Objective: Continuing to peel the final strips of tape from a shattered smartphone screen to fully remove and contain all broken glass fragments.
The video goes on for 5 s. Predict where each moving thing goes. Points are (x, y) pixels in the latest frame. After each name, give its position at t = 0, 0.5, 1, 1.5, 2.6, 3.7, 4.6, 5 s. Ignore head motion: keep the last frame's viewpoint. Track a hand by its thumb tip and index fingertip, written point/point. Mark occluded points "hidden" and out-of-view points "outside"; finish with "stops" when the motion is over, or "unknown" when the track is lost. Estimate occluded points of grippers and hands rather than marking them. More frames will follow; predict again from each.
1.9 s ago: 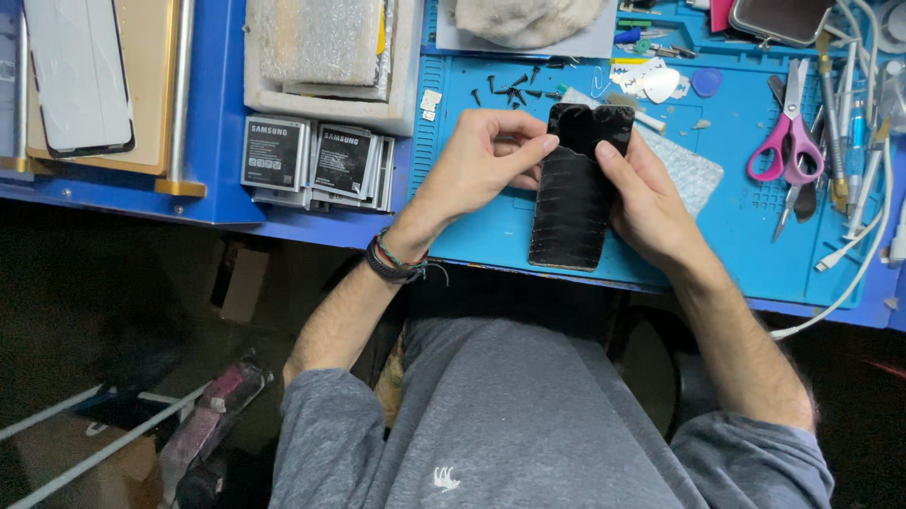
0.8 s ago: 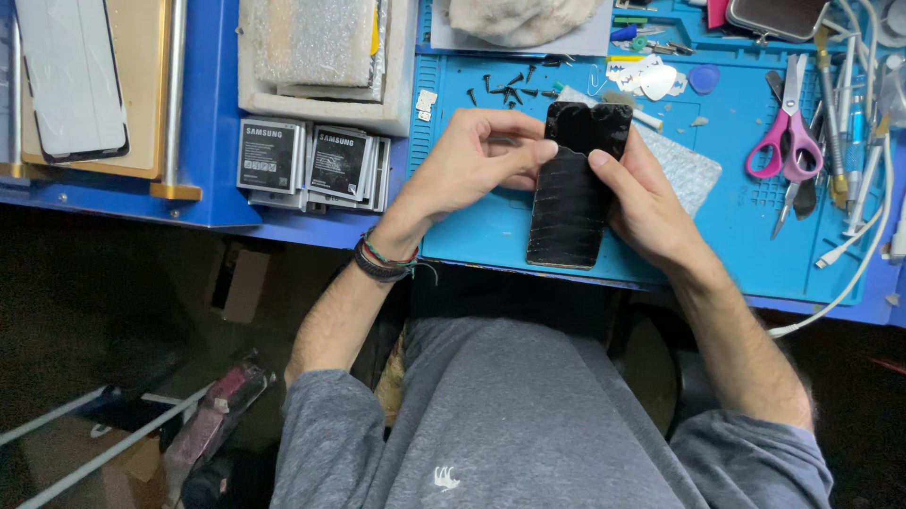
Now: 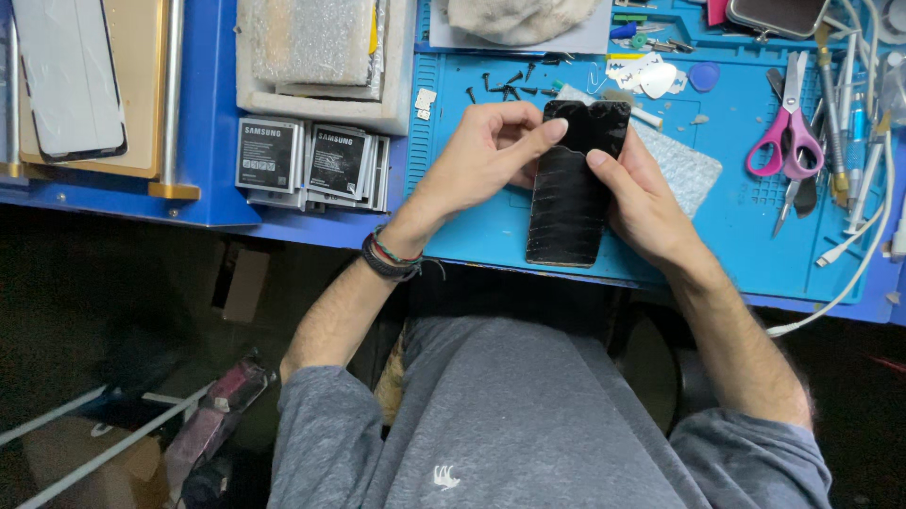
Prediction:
left hand: (565, 135)/(554, 153) (564, 152)/(543, 159) (579, 135)/(561, 154) (587, 145)/(572, 155) (568, 152)/(571, 148) (568, 146)/(570, 139) (568, 148)/(563, 151) (573, 149)/(553, 161)
right hand: (598, 153)/(591, 109) (605, 152)/(589, 108) (594, 161)/(591, 110) (593, 159)/(591, 105) (595, 147)/(573, 126) (609, 154)/(594, 155) (620, 154)/(596, 168) (617, 171)/(595, 175)

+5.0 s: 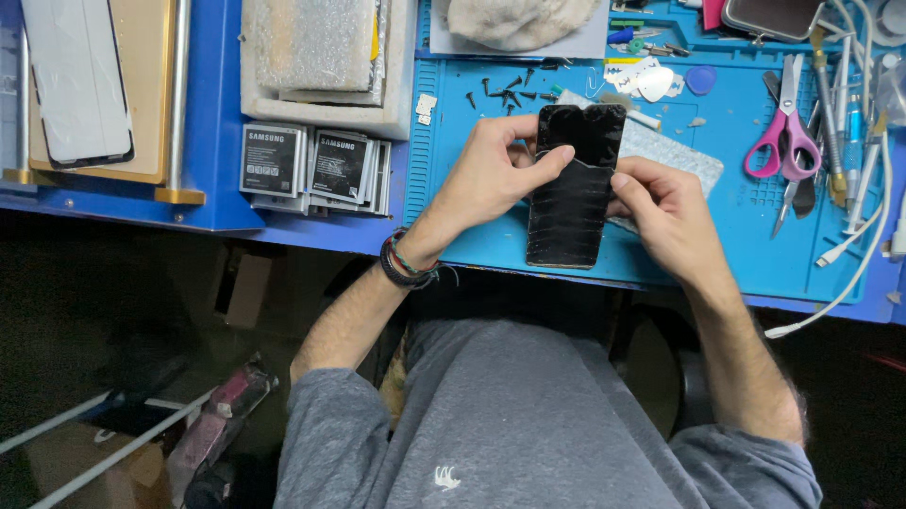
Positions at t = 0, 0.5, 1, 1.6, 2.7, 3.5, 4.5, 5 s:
right hand: (615, 174)/(593, 178) (612, 172)/(596, 179) (609, 163)/(596, 178) (612, 163)/(604, 170) (612, 160)/(599, 173) (593, 177)/(594, 172) (605, 166)/(590, 173) (607, 176)/(592, 163)

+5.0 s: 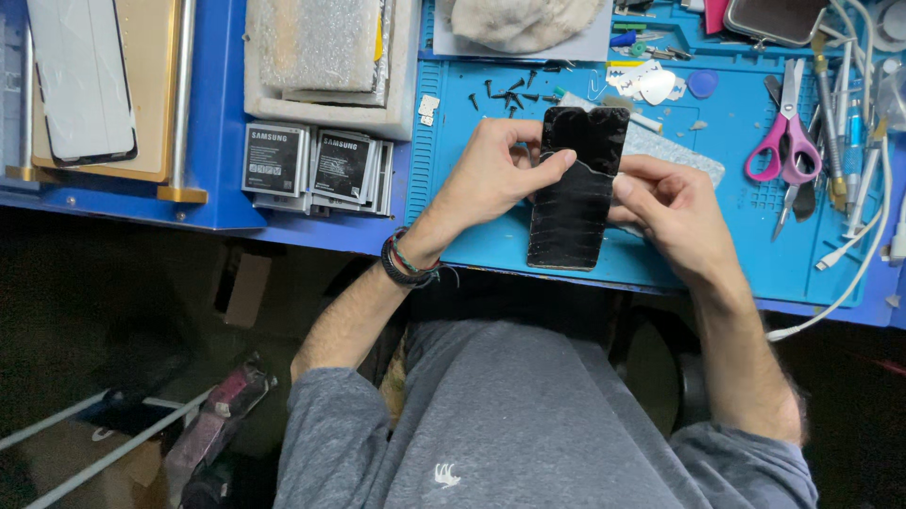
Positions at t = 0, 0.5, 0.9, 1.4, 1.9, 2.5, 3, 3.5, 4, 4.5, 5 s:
small bubble wrap sheet: (657, 150) (657, 150) (657, 150) (666, 174) (657, 165) stops
left hand: (571, 155)/(545, 171) (572, 157)/(544, 170) (570, 154)/(545, 168) (564, 150)/(571, 151) (563, 152)/(565, 156) (578, 153)/(580, 82) (589, 156)/(598, 108) stops
right hand: (609, 179)/(594, 165) (609, 183)/(592, 176) (613, 175)/(600, 176) (652, 161)/(645, 159) (603, 176)/(610, 175) (614, 169)/(634, 202) (619, 171)/(630, 192) (630, 178)/(628, 187) (624, 179)/(618, 183) (596, 188)/(602, 164) (613, 165)/(608, 174)

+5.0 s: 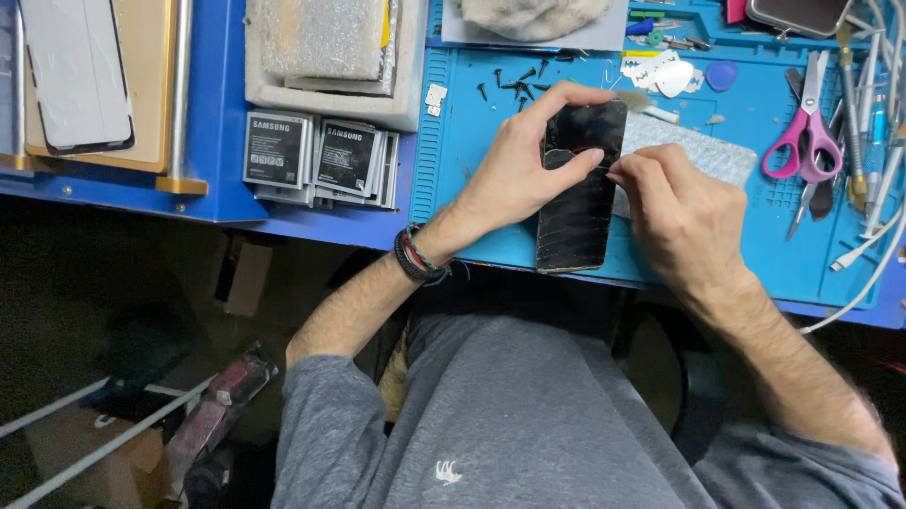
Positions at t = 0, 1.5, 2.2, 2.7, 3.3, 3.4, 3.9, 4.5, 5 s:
shattered black smartphone screen: (579, 185) (581, 181) (574, 183) (573, 184) (572, 185) (572, 185) (564, 179) (565, 180) (567, 166)
left hand: (597, 153)/(611, 101) (599, 148)/(623, 96) (590, 150)/(610, 98) (588, 149)/(605, 98) (588, 151)/(605, 97) (589, 151)/(603, 96) (583, 142)/(592, 86) (586, 144)/(594, 89) (581, 132)/(594, 76)
right hand: (626, 159)/(621, 168) (637, 165)/(639, 176) (608, 180)/(629, 161) (616, 171)/(621, 168) (626, 175)/(627, 179) (629, 177)/(629, 180) (715, 156)/(704, 164) (791, 154)/(745, 94) (637, 155)/(650, 120)

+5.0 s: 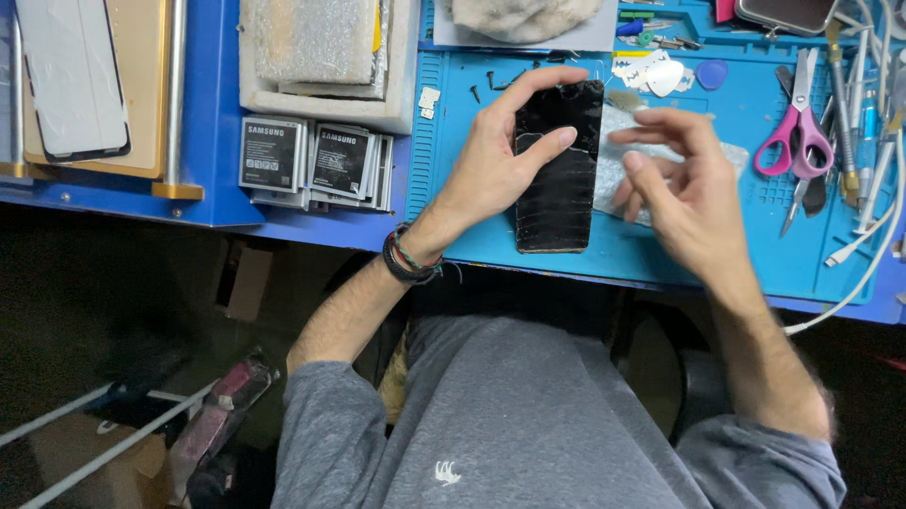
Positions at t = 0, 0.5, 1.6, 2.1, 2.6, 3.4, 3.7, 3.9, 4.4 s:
shattered black smartphone screen: (558, 167) (561, 183) stops
left hand: (571, 133)/(582, 77) (575, 152)/(592, 97) (569, 143)/(575, 93) (566, 148)/(573, 95) (566, 148)/(572, 91) (572, 148)/(573, 86) (569, 149)/(573, 89) stops
right hand: (627, 154)/(639, 120) (590, 167)/(591, 177) (589, 175)/(592, 161) (582, 162)/(597, 187) (612, 179)/(592, 192) (598, 168)/(604, 176) (604, 166)/(613, 173) stops

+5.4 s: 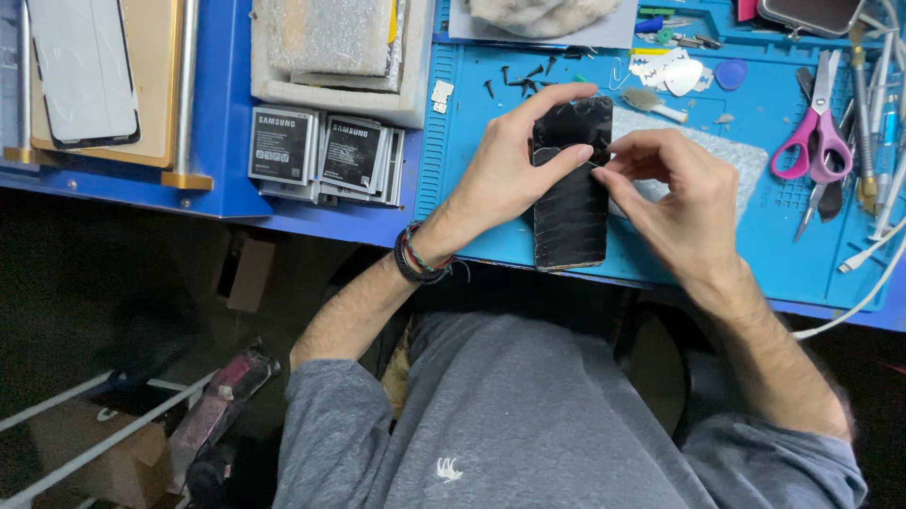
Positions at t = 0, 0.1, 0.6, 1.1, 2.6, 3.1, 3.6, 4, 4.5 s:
thin clear tape strip: hidden hidden hidden (589, 167) (611, 160) (608, 159) (604, 165) (617, 159) (600, 162)
right hand: (597, 170)/(616, 150) (601, 167)/(619, 162) (623, 162)/(619, 151) (617, 173)/(596, 167) (625, 171)/(646, 167) (617, 210)/(625, 156) (603, 181)/(611, 163) (642, 167)/(641, 151) (605, 170)/(608, 148)

